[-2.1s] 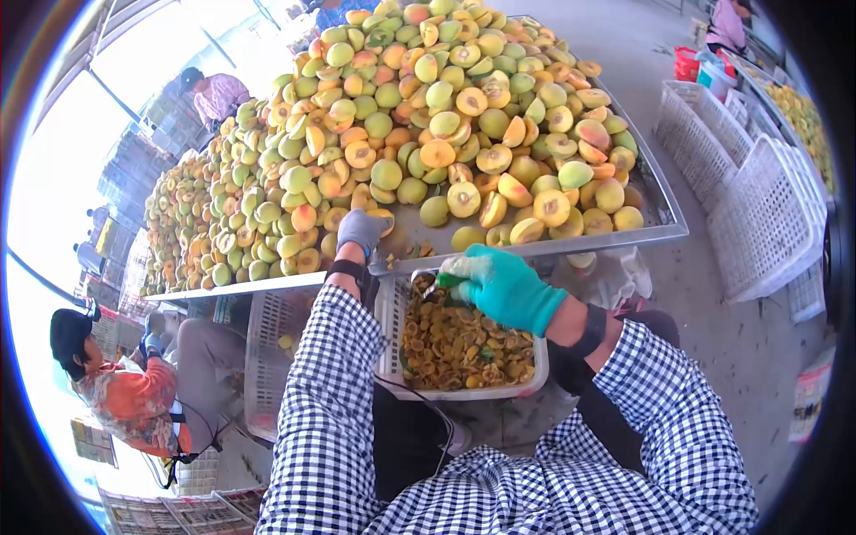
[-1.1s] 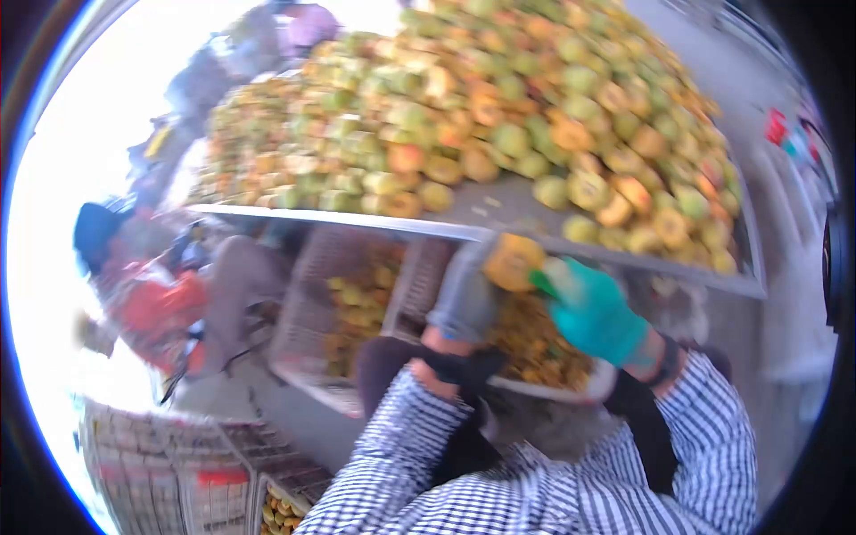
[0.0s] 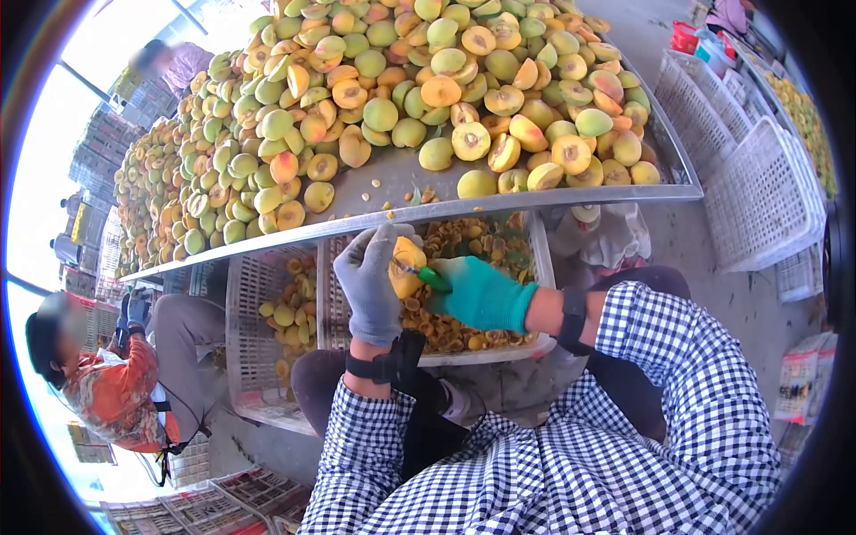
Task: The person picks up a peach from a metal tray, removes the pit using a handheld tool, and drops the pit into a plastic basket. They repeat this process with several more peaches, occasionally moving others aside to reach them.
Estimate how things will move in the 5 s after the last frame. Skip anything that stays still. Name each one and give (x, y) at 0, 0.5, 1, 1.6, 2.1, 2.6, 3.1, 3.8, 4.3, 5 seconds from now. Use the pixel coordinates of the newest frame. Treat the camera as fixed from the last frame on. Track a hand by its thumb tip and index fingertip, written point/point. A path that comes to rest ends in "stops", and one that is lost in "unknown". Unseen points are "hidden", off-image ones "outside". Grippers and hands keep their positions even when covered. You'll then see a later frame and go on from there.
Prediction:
green-handled pitting tool: (428, 276) (438, 282) (447, 256) (409, 264) (431, 287) (502, 254) (477, 218) (425, 262) (449, 284) (459, 220)
orange peach half: (405, 266) (418, 263) (402, 245) (391, 248) (369, 263) hidden hidden hidden hidden hidden
yellow-green peach half: (436, 152) (436, 152) (436, 152) (436, 152) (436, 152) (441, 152) (441, 215) (414, 257) (430, 249) (392, 237)
left hand: (386, 228)/(406, 231) (399, 219)/(431, 229) (370, 214)/(388, 212) (348, 221)/(374, 218) (339, 228)/(359, 237) (451, 165)/(445, 139) (418, 174)/(459, 186) (401, 216)/(421, 224) (407, 211)/(434, 226) (360, 209)/(398, 206)
right hand: (421, 303)/(425, 285) (434, 320)/(436, 319) (440, 296)/(448, 297) (432, 286)/(424, 254) (449, 302)/(441, 281) (517, 257)/(508, 246) (496, 230)/(493, 207) (428, 267)/(441, 267) (437, 248)/(443, 312) (466, 240)/(455, 217)

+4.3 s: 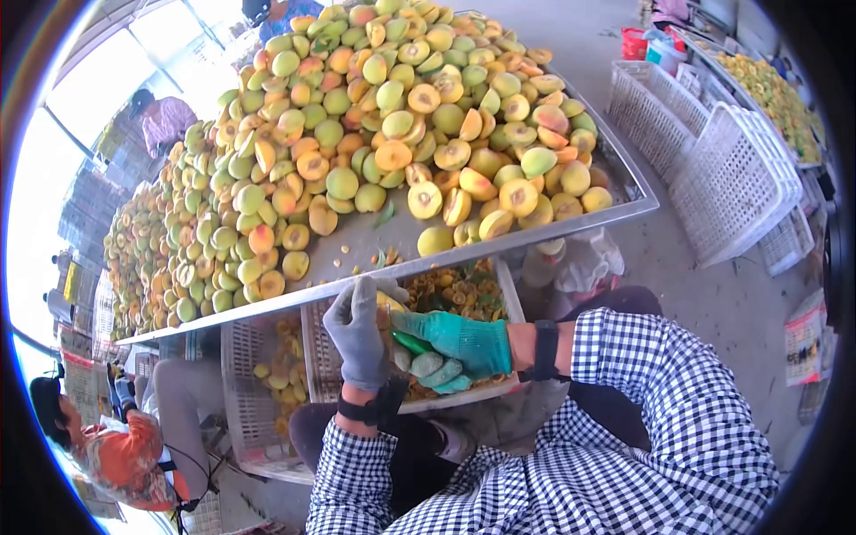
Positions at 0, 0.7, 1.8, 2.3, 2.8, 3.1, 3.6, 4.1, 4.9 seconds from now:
green-handled pitting tool: (407, 340) (412, 282) (464, 329) (455, 330) (403, 293) (386, 304) (377, 319) (390, 316) (422, 324)
yellow-green peach half: (389, 310) (358, 302) hidden hidden hidden hidden hidden hidden hidden
yellow peach half: (436, 242) (436, 242) (439, 237) (391, 248) (378, 299) (370, 305) (364, 302) (342, 287) hidden
pale yellow peach half: (424, 199) (424, 199) (423, 197) (400, 204) stops
left hand: (363, 281)/(389, 290) (326, 280)/(360, 274) (440, 231)/(432, 215) (396, 231)/(385, 226) (346, 271)/(385, 272) (342, 276)/(369, 274) (333, 282)/(352, 277) (313, 278)/(338, 263) (265, 317)/(252, 312)
right hand: (393, 310)/(405, 364) (420, 298)/(408, 279) (480, 339)/(467, 327) (476, 338)/(467, 330) (413, 302)/(413, 279) (405, 309)/(402, 292) (378, 315)/(381, 340) (397, 323)/(412, 336) (437, 336)/(430, 320)

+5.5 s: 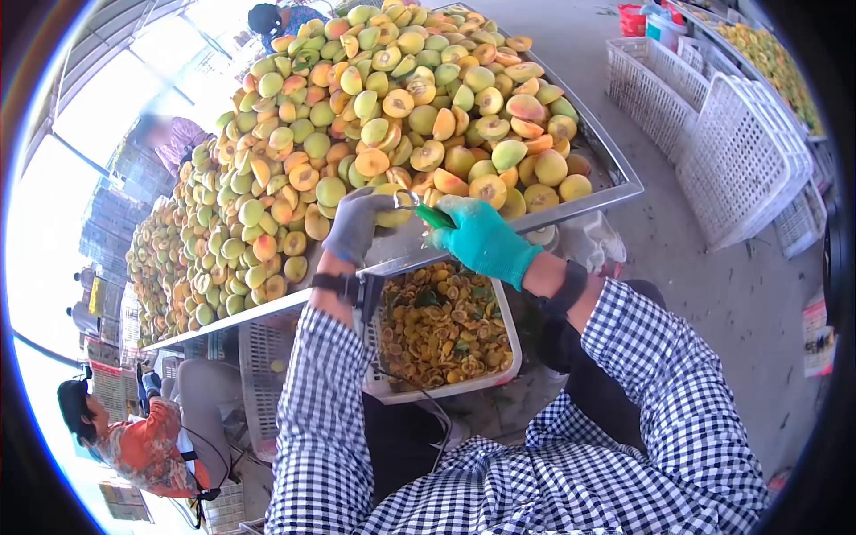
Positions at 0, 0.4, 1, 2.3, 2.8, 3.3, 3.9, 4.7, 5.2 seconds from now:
green-handled pitting tool: (428, 214) (385, 280) (383, 302) (367, 341) (359, 358) (380, 307) (371, 327) (409, 312) (446, 342)
pale yellow peach half: (392, 206) (361, 286) (368, 306) (354, 319) (342, 334) (338, 312) (353, 338) (304, 360) hidden
left hand: (389, 199)/(395, 200) (330, 254)/(372, 264) (340, 277)/(368, 283) (336, 288)/(357, 295) (326, 297)/(358, 306) (355, 318)/(341, 287) (328, 323)/(343, 314) (291, 350)/(289, 337) (433, 212)/(426, 204)
right hand: (431, 237)/(437, 228) (404, 282)/(407, 271) (397, 300)/(400, 291) (358, 371)/(361, 369) (356, 385)/(359, 387) (377, 328)/(380, 312) (387, 336)/(373, 315) (413, 319)/(415, 311) (457, 342)/(460, 336)

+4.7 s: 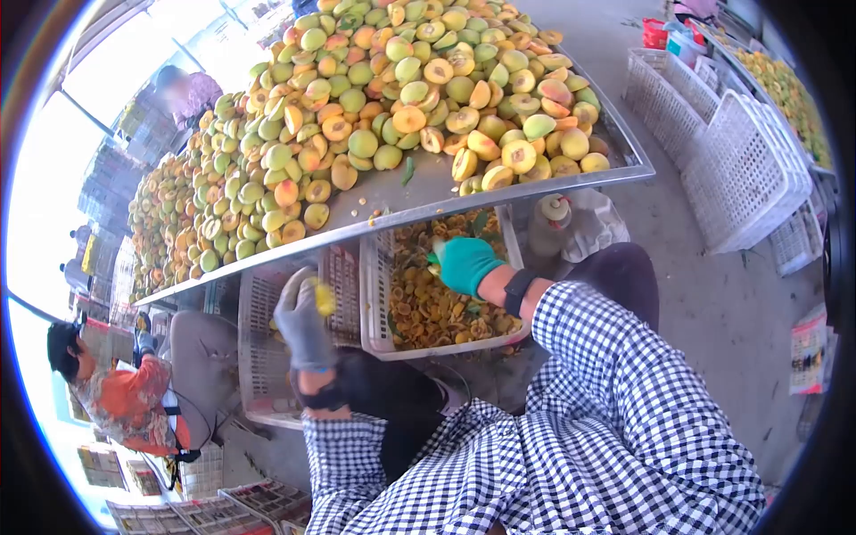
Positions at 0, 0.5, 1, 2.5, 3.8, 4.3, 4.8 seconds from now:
green-handled pitting tool: (433, 259) (469, 289) (444, 206) (400, 261) (463, 288) (424, 217) (389, 255)
yellow-orange peach half: (464, 165) (463, 163) (401, 203) (362, 238) hidden hidden hidden
golden peach half: (496, 178) (496, 178) (496, 178) (496, 178) (489, 164) (401, 225) (378, 243)
left hand: (312, 285)/(310, 273) (462, 171)/(455, 164) (383, 186)/(406, 180) (353, 224)/(364, 216) (486, 155)/(481, 153) (375, 190)/(408, 200) (350, 206)/(386, 228)
right hand: (437, 266)/(439, 259) (480, 290)/(481, 286) (452, 220)/(456, 206) (396, 249)/(407, 271) (474, 282)/(475, 281) (427, 229)/(441, 217) (386, 260)/(399, 264)

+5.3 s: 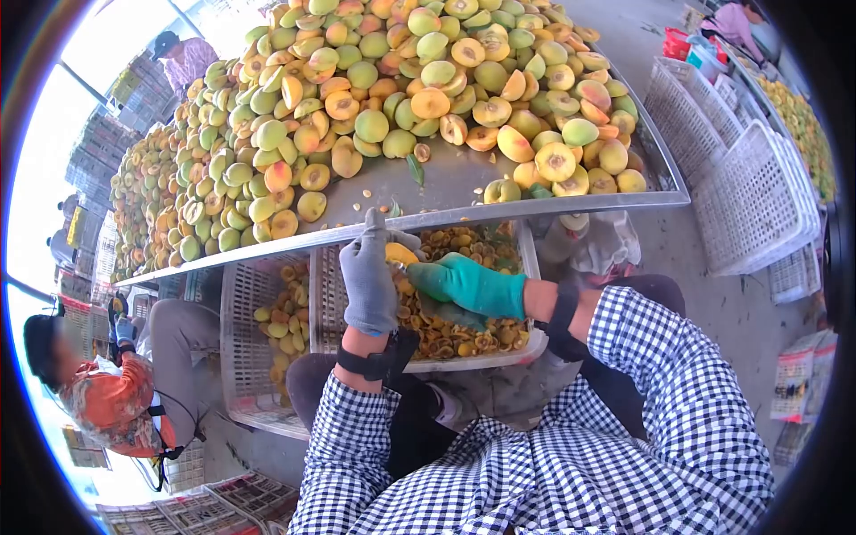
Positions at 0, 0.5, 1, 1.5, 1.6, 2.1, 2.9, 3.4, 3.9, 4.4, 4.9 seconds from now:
green-handled pitting tool: (407, 270) (418, 269) (412, 261) (409, 273) (413, 255) (409, 267) (448, 263) (482, 280) (491, 232) (448, 232) (406, 259)
golden peach half: (399, 255) (383, 243) (393, 253) (380, 250) (384, 250) (389, 252) (402, 292) hidden hidden hidden hidden
green-skinned peach half: (372, 126) (372, 126) (372, 126) (372, 126) (372, 126) (372, 126) (372, 126) (372, 126) (402, 196) (425, 231) (388, 249)
left hand: (372, 209)/(410, 240) (348, 208)/(384, 211) (368, 217)/(397, 218) (358, 223)/(378, 208) (368, 223)/(388, 206) (368, 232)/(381, 210) (381, 264)/(382, 243) (398, 154)/(395, 136) (408, 193)/(407, 175) (392, 198)/(425, 201) (362, 221)/(376, 218)
right hand: (409, 265)/(428, 310) (423, 271)/(446, 288) (413, 266)/(426, 266) (405, 261)/(416, 286) (410, 266)/(417, 267) (405, 284)/(409, 261) (457, 274)/(454, 264) (497, 280)/(491, 268) (504, 243)/(496, 228) (462, 253)/(461, 222) (404, 278)/(422, 261)

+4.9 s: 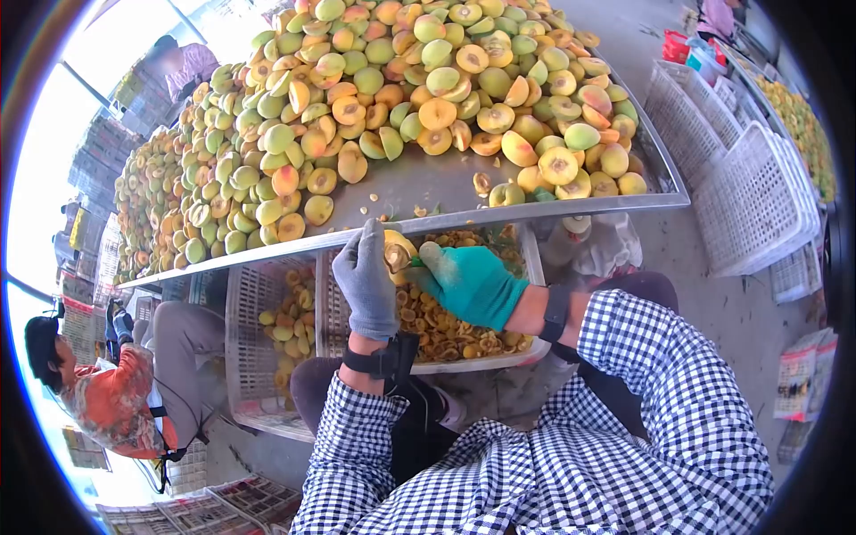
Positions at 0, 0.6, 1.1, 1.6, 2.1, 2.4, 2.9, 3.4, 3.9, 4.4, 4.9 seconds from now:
green-handled pitting tool: (413, 261) (402, 264) (431, 296) (445, 292) (455, 253) (433, 265) (426, 273) (698, 239) hidden hidden (557, 163)
green-skinned peach half: (396, 251) (393, 244) (418, 256) (416, 260) (392, 261) (400, 279) (408, 302) hidden hidden hidden hidden
left hand: (371, 224)/(384, 221) (367, 219)/(382, 218) (399, 231)/(415, 234) (395, 239)/(405, 232) (387, 246)/(395, 242) (398, 274)/(402, 258) (401, 300)/(408, 285) (240, 335)/(220, 315) unknown
right hand: (412, 280)/(429, 263) (396, 273)/(403, 272) (417, 268)/(424, 321) (426, 267)/(445, 316) (453, 273)/(450, 258) (445, 278)/(437, 256) (448, 276)/(443, 254) (686, 270)/(630, 214) unknown

